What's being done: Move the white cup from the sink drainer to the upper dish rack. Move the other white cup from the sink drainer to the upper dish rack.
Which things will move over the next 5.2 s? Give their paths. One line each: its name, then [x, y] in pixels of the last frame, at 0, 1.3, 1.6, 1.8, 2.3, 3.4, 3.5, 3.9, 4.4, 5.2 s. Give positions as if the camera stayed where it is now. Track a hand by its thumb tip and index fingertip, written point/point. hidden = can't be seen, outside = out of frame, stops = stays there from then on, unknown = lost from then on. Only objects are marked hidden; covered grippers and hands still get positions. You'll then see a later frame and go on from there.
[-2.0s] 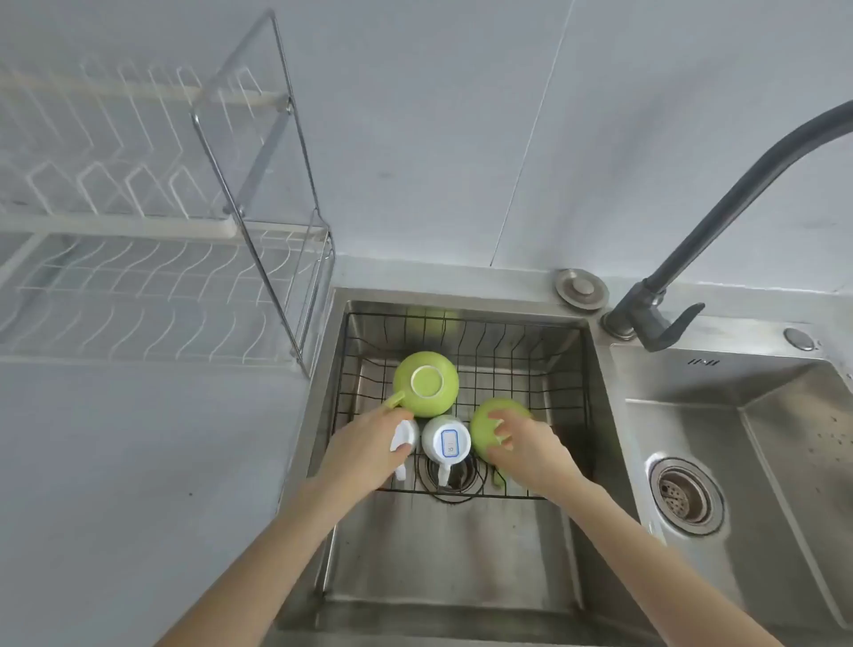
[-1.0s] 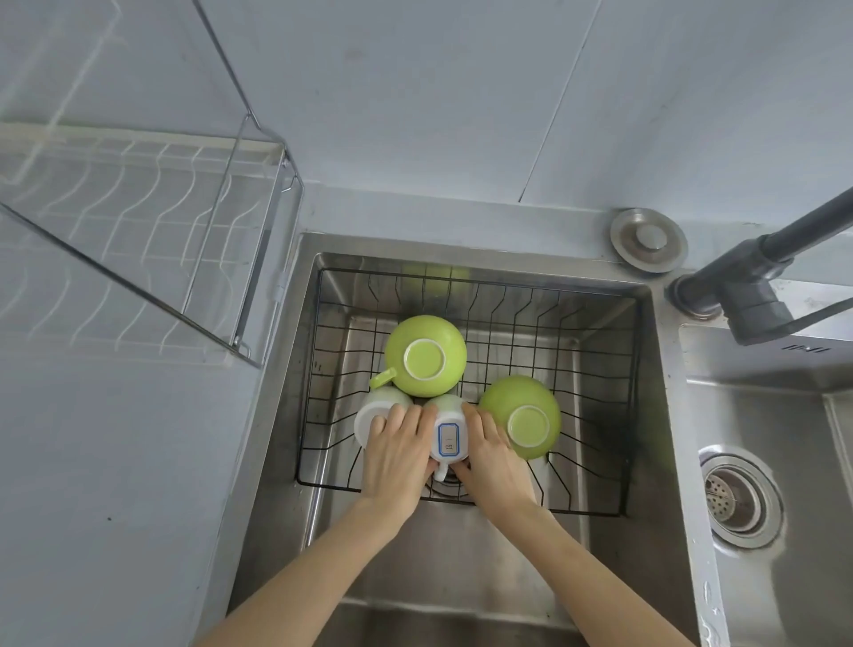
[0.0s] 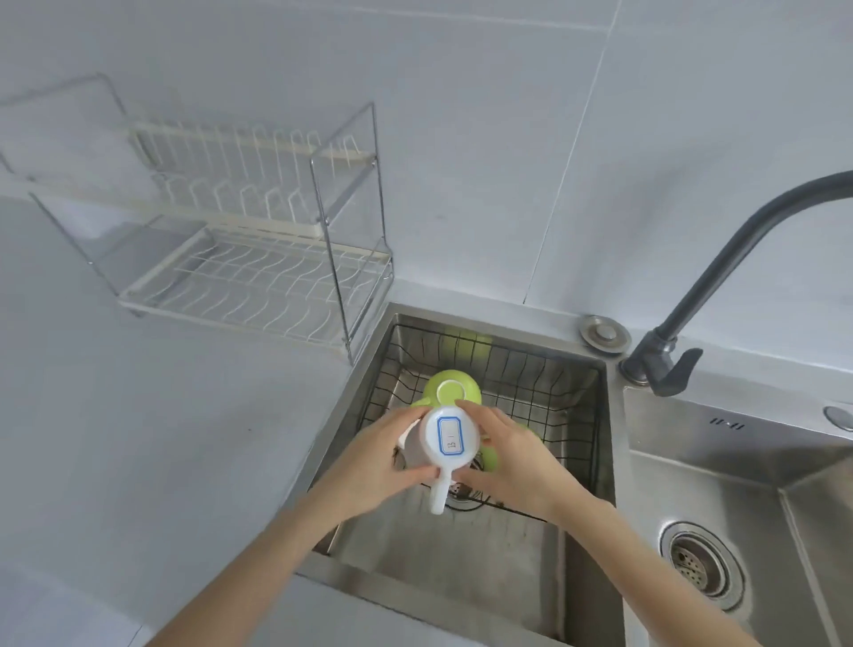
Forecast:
white cup with blue label: [445, 442] [217, 128] [286, 144] [303, 169] [306, 183] [308, 190] stops
left hand: [444, 468]/[441, 405] [210, 134]/[222, 89] [278, 149]/[287, 120] [295, 174]/[301, 151] [296, 187]/[306, 165] [305, 140]/[303, 25] [330, 161]/[324, 37] [399, 275]/[399, 173] [409, 372]/[407, 287] [404, 444]/[406, 406]
right hand: [447, 472]/[451, 396] [223, 136]/[232, 69] [288, 151]/[296, 96] [306, 175]/[314, 136] [304, 186]/[316, 155] [361, 171]/[355, 67] [382, 191]/[377, 85] [447, 280]/[451, 184] [464, 366]/[468, 296] [442, 450]/[436, 406]

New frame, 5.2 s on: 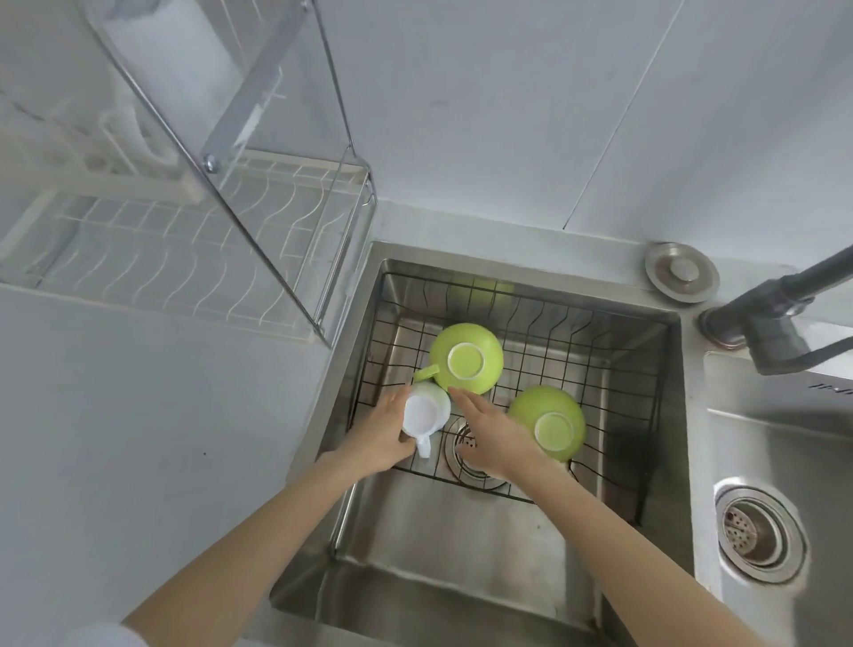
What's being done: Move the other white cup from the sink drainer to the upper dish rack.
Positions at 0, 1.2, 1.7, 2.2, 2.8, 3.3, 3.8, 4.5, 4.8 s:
plain white cup: [424, 410] [438, 408] [374, 411] outside outside outside [2, 48] outside outside
left hand: [411, 436]/[409, 382] [432, 442]/[429, 378] [337, 482]/[344, 364] outside outside outside outside outside outside
right hand: [459, 441]/[449, 382] [444, 436]/[446, 372] [364, 479]/[374, 367] outside outside outside outside outside outside

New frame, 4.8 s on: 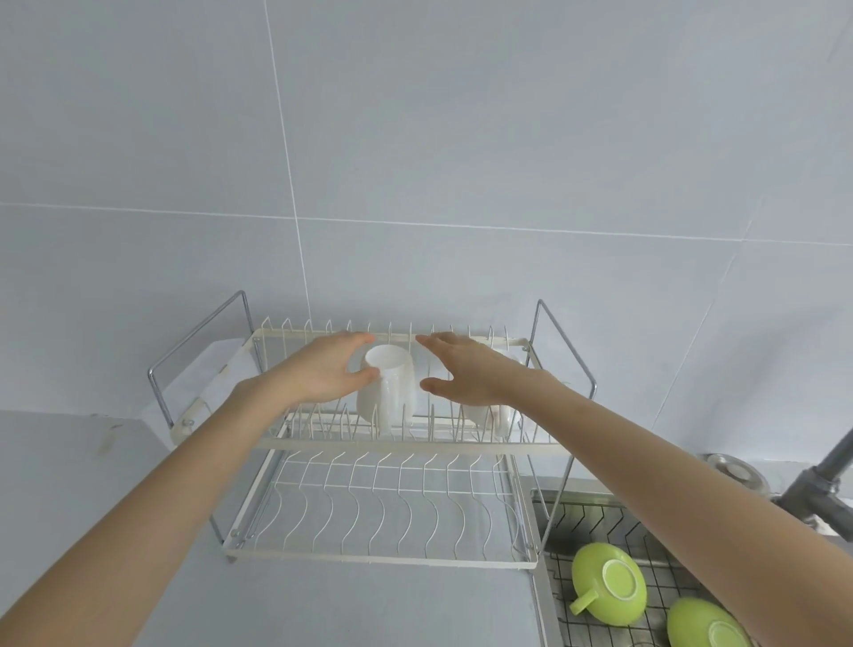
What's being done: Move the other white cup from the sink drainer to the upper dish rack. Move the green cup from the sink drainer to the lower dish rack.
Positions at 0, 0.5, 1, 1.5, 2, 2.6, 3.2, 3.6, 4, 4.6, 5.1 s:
green cup: [705, 626] [705, 626] [705, 626] [705, 626] [705, 626] [703, 637] [714, 638] [741, 643] outside outside [469, 564]
left hand: [378, 368]/[374, 333] [521, 396]/[513, 327] [717, 476]/[704, 397] [774, 572]/[743, 493] [748, 610]/[712, 544] [720, 646]/[672, 606] [726, 636]/[682, 604] [747, 633]/[699, 603] outside/[695, 618] outside/[519, 606] [454, 592]/[433, 517]
right hand: [421, 379]/[415, 329] [558, 397]/[556, 325] [744, 491]/[737, 410] [816, 583]/[794, 501] [784, 620]/[761, 552] [728, 643]/[717, 601] [732, 634]/[726, 594] outside/[749, 589] outside/[757, 602] outside/[587, 589] [470, 576]/[495, 509]

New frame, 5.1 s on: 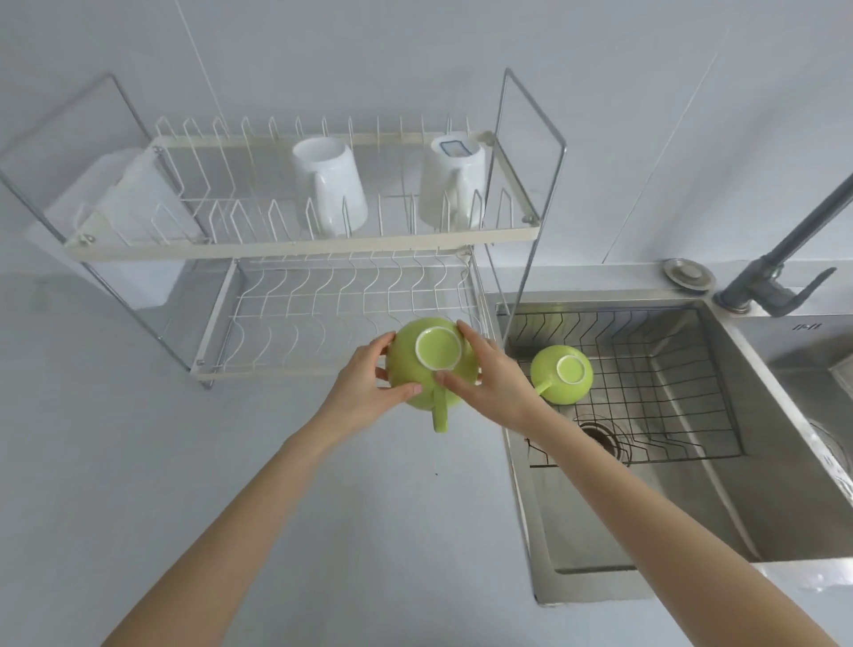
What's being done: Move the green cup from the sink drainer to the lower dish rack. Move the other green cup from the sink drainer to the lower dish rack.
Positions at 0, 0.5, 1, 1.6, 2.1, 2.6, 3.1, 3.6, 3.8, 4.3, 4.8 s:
green cup: [433, 362] [431, 312] [435, 310] [436, 312] stops
left hand: [419, 382]/[396, 325] [425, 326]/[403, 288] [434, 324]/[408, 284] [432, 333]/[412, 296] [431, 351]/[420, 299] [502, 412]/[493, 353] [608, 408]/[592, 357] [604, 384]/[585, 346] [588, 376]/[568, 343] [566, 366]/[541, 348] [568, 362]/[541, 347]
right hand: [433, 368]/[457, 312] [430, 313]/[451, 275] [434, 306]/[457, 273] [433, 315]/[452, 275] [449, 344]/[458, 293] [534, 415]/[540, 358] [638, 417]/[639, 366] [627, 400]/[623, 361] [608, 400]/[606, 370] [579, 379]/[583, 381] [584, 374]/[587, 375]

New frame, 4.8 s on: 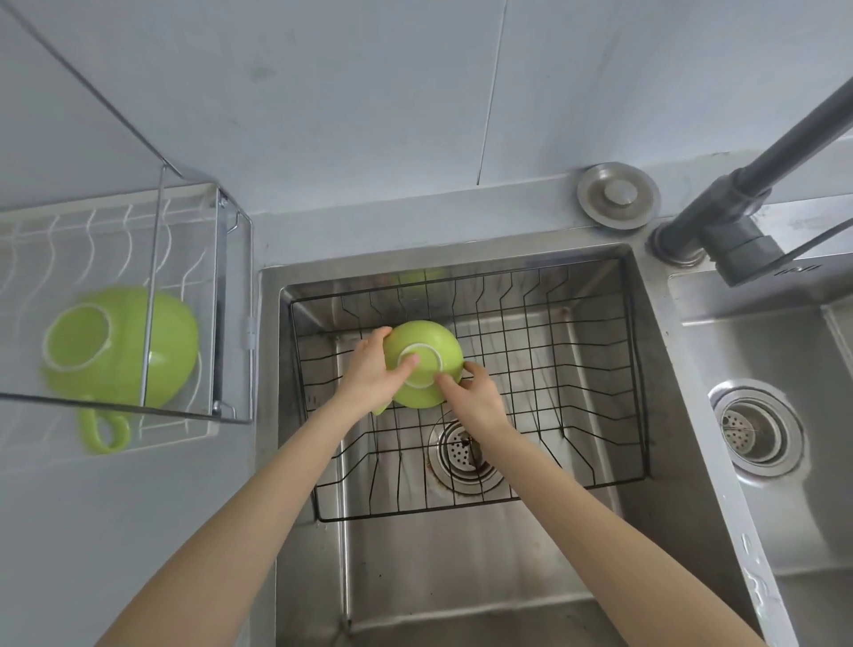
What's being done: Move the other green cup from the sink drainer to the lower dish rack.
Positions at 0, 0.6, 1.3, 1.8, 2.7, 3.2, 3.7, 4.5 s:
green cup: [121, 350] [121, 350] [121, 350] [121, 350] [121, 350] [121, 350] [97, 361] [122, 353]
green cup: [422, 363] [439, 424] [232, 586] outside outside outside outside outside
left hand: [416, 358]/[389, 328] [408, 466]/[390, 391] outside/[160, 526] outside outside outside outside outside
right hand: [438, 374]/[458, 361] [471, 417]/[482, 383] outside/[299, 498] outside/[39, 505] outside outside outside [73, 398]/[88, 299]

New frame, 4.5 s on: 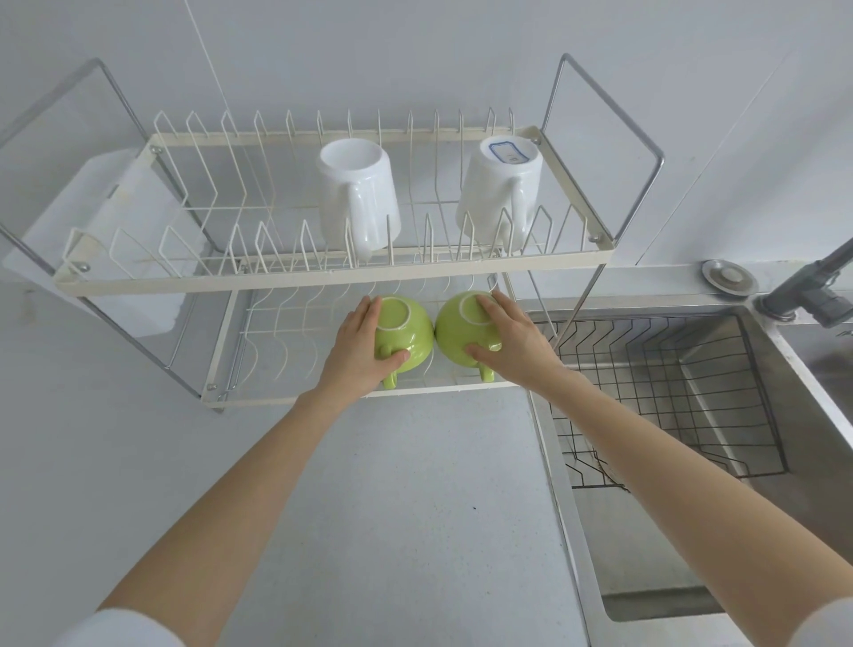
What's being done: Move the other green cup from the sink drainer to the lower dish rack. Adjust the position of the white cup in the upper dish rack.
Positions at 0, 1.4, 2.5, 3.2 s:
plain white cup: [357, 193] [357, 193] [371, 202] [397, 199]
left hand: [406, 350]/[374, 292] [407, 362]/[388, 301] [381, 167]/[370, 124] [409, 175]/[396, 132]
right hand: [466, 345]/[479, 290] [475, 371]/[479, 298] [514, 177]/[510, 119] [486, 185]/[487, 130]

